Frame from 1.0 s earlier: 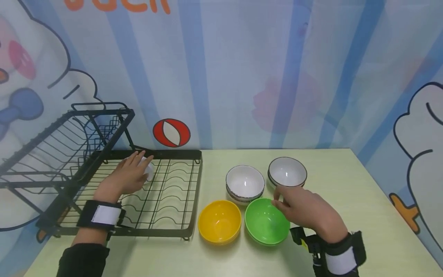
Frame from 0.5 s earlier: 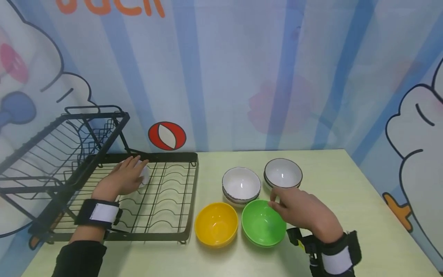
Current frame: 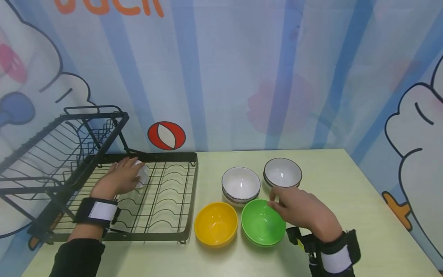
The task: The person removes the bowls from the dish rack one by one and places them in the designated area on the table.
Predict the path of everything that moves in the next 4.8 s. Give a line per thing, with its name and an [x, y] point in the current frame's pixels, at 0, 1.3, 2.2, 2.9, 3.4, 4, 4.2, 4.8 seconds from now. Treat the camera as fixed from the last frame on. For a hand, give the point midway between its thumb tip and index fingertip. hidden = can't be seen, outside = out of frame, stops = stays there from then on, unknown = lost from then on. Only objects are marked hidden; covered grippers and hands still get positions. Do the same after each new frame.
white plastic bowl: [142, 174] [140, 175] [138, 179] [143, 169] [149, 165] [156, 162] [160, 162] [164, 159]
left hand: [148, 169] [144, 174] [145, 179] [150, 173] [155, 169] [162, 168] [165, 168] [170, 166]

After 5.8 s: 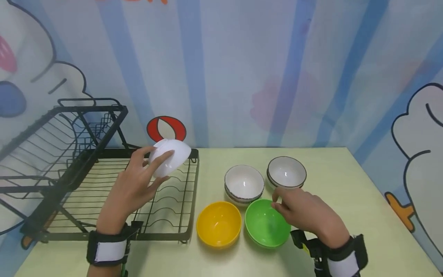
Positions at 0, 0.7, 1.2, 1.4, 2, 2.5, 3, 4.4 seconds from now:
white plastic bowl: [170, 157] [190, 166] [205, 173] [210, 177] [224, 187] [232, 194] [235, 197] [244, 203]
left hand: [172, 166] [187, 175] [199, 182] [204, 186] [214, 194] [221, 199] [224, 203] [235, 206]
right hand: [267, 201] [264, 192] [260, 186] [259, 185] [249, 182] [247, 184] [249, 184] [255, 187]

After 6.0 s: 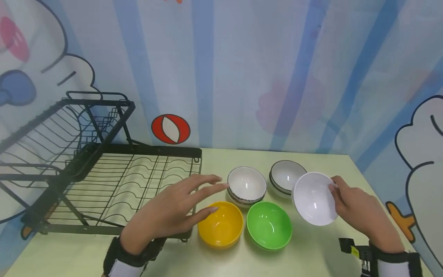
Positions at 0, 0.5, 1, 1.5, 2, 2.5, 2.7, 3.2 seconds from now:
white plastic bowl: [316, 199] [324, 210] [320, 216] [315, 216] [313, 217] [311, 219] [311, 219] hidden
right hand: [318, 184] [322, 190] [318, 195] [316, 197] [315, 201] stops

